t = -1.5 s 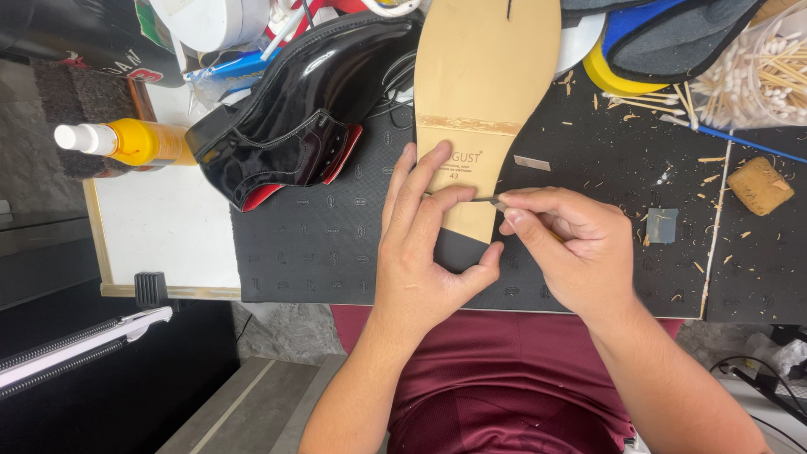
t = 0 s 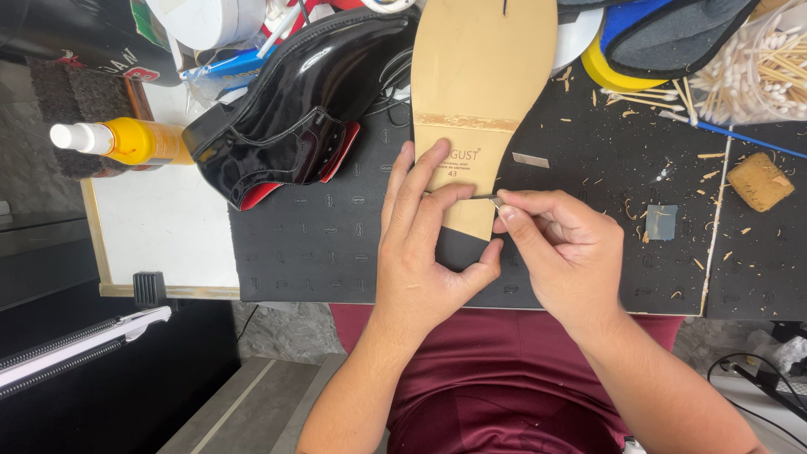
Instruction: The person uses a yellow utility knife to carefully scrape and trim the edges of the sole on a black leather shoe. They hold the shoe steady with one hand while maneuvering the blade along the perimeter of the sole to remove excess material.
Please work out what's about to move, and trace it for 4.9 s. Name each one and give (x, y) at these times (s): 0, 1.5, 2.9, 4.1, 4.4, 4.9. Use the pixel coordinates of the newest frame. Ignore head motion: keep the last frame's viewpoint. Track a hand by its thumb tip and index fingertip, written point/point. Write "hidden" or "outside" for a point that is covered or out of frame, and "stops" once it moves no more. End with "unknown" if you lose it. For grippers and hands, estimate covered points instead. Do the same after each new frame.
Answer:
yellow utility knife: (517, 212) (544, 220) (548, 202) (544, 206) (546, 207) (553, 201)
right hand: (508, 213)/(502, 197) (517, 214)/(505, 202) (519, 202)/(511, 187) (511, 208)/(502, 190) (514, 210)/(504, 194) (524, 204)/(514, 186)

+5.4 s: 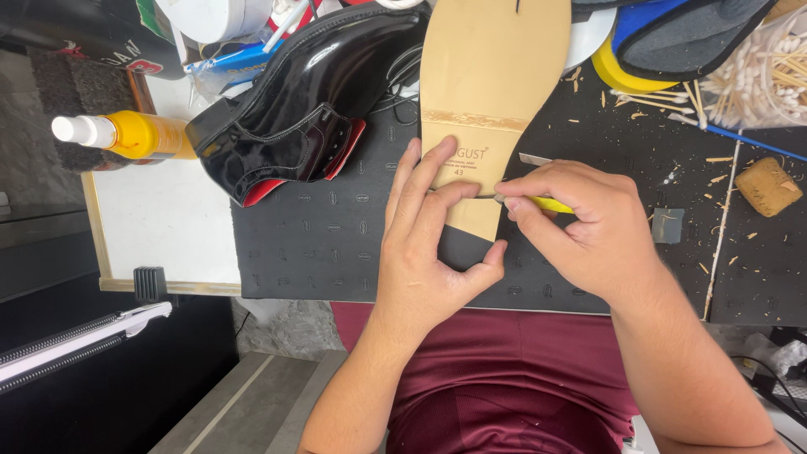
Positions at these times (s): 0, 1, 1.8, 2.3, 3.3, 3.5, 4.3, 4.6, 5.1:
yellow utility knife: (547, 204) (555, 202) (550, 204) (554, 202) (549, 207) (548, 209) (546, 217) stops
right hand: (515, 202)/(504, 186) (526, 202)/(517, 186) (519, 210)/(508, 191) (524, 208)/(515, 192) (517, 212)/(507, 193) (523, 220)/(513, 203) (511, 207)/(507, 188) (508, 208)/(504, 191) (514, 213)/(506, 195)

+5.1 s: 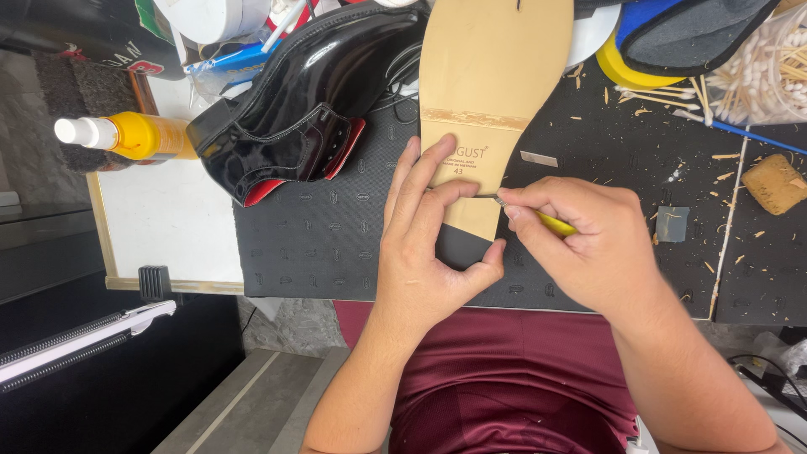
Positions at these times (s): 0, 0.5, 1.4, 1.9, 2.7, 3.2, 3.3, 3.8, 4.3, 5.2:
yellow utility knife: (550, 221) (549, 223) (548, 223) (545, 212) (531, 170) (522, 182) (528, 177) (533, 174) (513, 193) (515, 193)

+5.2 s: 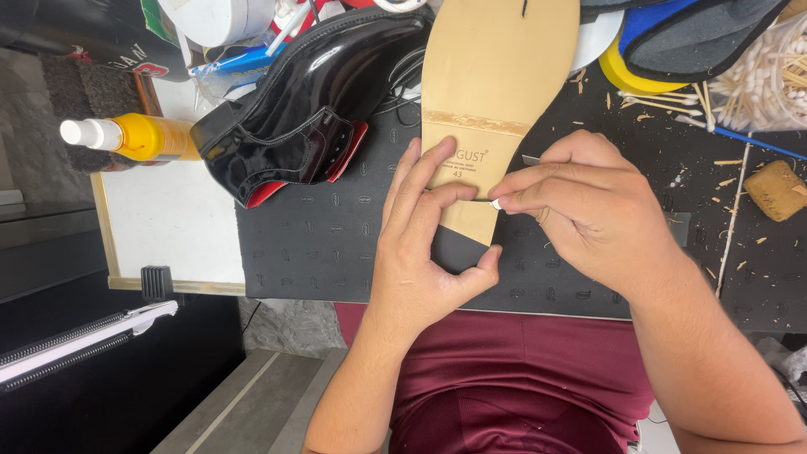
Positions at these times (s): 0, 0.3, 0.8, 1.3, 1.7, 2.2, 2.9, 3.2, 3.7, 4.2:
yellow utility knife: (517, 195) (566, 194) (578, 207) (563, 212) (573, 223) (565, 209) stops
left hand: (493, 255)/(471, 198) (498, 257)/(469, 198) (475, 219)/(500, 204) (495, 206)/(497, 193) (504, 213)/(505, 203) (502, 207)/(504, 192) (502, 209)/(503, 196) (491, 213)/(502, 195) stops
right hand: (514, 204)/(509, 203) (540, 197)/(539, 181) (562, 210)/(561, 192) (557, 215)/(555, 199) (543, 219)/(538, 203) (532, 209)/(524, 199) (532, 210)/(528, 199) (532, 207)/(525, 198) stops

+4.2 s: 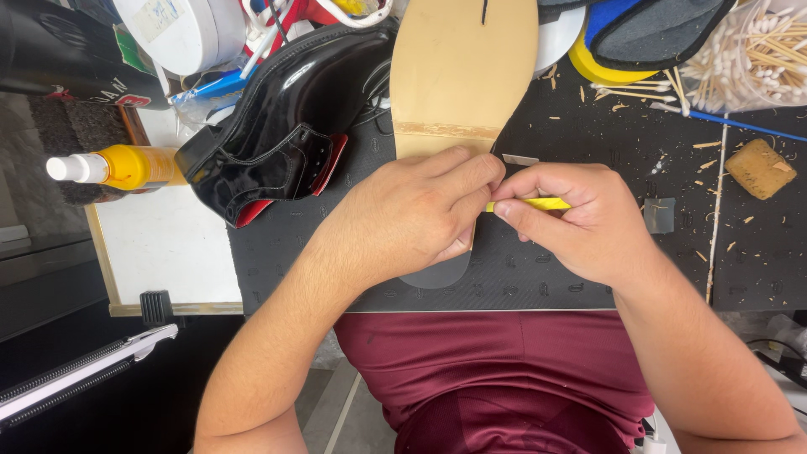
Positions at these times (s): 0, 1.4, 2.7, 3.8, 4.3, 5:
yellow utility knife: (536, 204) (533, 227) (563, 228) (553, 230) (549, 214) (541, 204)
left hand: (469, 218)/(476, 198) (470, 218)/(480, 196) (487, 229)/(504, 216) (493, 215)/(494, 206) (487, 217)/(487, 208) (475, 259)/(485, 211)
right hand: (504, 210)/(497, 203) (508, 223)/(500, 216) (554, 225)/(548, 208) (516, 220)/(506, 213) (512, 215)/(504, 206) (532, 210)/(526, 194)

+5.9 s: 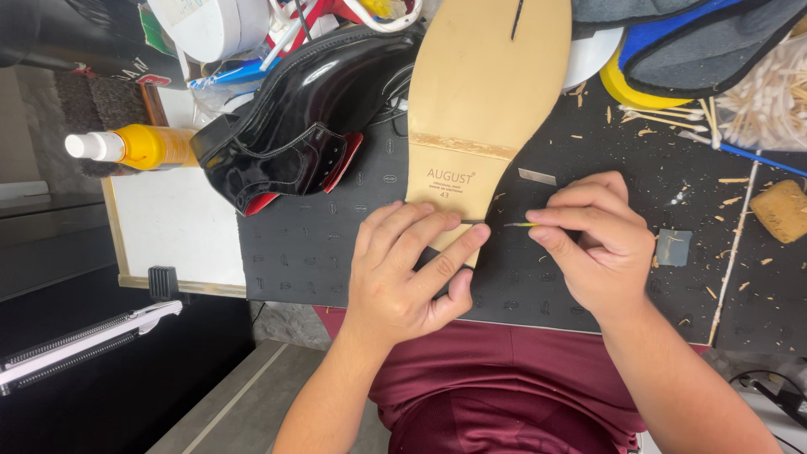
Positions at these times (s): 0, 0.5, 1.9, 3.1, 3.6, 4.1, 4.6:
yellow utility knife: (537, 224) (532, 238) (532, 242) (532, 241) (538, 237) stops
left hand: (466, 266)/(482, 230) (458, 263)/(475, 239) (489, 276)/(397, 204) (493, 274)/(402, 199) stops
right hand: (525, 233)/(533, 213) (533, 241)/(529, 222) (501, 236)/(496, 220) (502, 235)/(495, 224) (506, 233)/(500, 219) stops

